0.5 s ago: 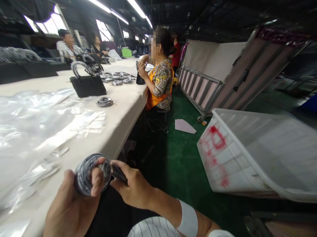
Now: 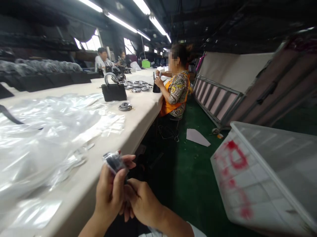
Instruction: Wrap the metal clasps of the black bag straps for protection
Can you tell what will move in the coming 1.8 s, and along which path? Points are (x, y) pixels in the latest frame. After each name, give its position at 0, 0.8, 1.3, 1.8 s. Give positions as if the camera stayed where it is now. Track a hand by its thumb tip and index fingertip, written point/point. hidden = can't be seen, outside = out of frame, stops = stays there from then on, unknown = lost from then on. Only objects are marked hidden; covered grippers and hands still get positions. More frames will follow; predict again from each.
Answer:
coiled black strap in clear plastic: (115, 165) (122, 188) (118, 205) (113, 200)
left hand: (121, 169)/(122, 156) (131, 211)/(131, 189) unknown
right hand: (123, 183)/(118, 195) (140, 190)/(135, 190) (128, 197)/(123, 171) (122, 197)/(120, 172)

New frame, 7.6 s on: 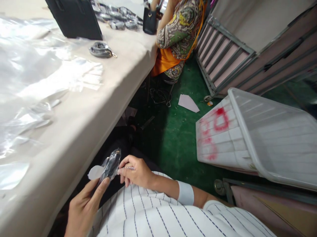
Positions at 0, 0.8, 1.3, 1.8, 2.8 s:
coiled black strap in clear plastic: (110, 167) (105, 172) (107, 178) (106, 187) (100, 183)
white plastic tie: (98, 172) (102, 178) (102, 180) (103, 183) (105, 181)
left hand: (110, 181)/(107, 181) (112, 187)/(112, 182) (104, 188)/(103, 180) (100, 185)/(101, 184) (103, 188)/(103, 184)
right hand: (114, 172)/(120, 169) (108, 179)/(106, 179) (103, 187)/(106, 180) (100, 188)/(108, 181) (109, 179)/(110, 178)

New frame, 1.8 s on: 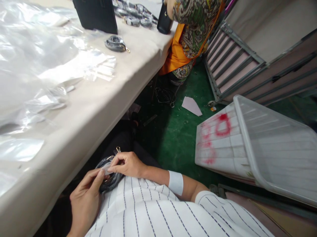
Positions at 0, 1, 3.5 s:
coiled black strap in clear plastic: (109, 174) (104, 170) (101, 171)
white plastic tie: (106, 169) (108, 168) (98, 171)
left hand: (104, 171)/(104, 171) (106, 174)/(107, 170) (91, 177)/(79, 180)
right hand: (104, 173)/(111, 168) (112, 167)/(113, 166) (103, 166)/(112, 169)

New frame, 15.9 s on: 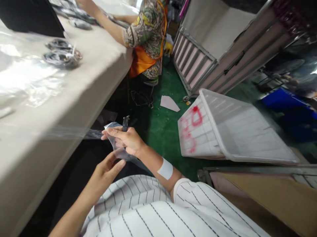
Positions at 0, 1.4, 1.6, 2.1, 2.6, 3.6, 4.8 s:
black strap with metal clasps: (125, 125) (123, 136) (123, 144) (121, 145) (121, 146) (119, 149) (110, 168)
clear plastic sleeve: (116, 140) (105, 153) (101, 158) (104, 153) (107, 154) (108, 158) (100, 155)
left hand: (123, 162)/(123, 151) (114, 157)/(115, 156) (103, 153)/(105, 151) (104, 156)/(108, 154) (105, 158)/(109, 153) (109, 159)/(111, 159) (92, 152)/(96, 155)
right hand: (106, 130)/(102, 134) (107, 142)/(106, 146) (106, 155)/(105, 152) (101, 164)/(107, 161) (104, 161)/(106, 162) (99, 169)/(107, 169) (111, 168)/(100, 170)

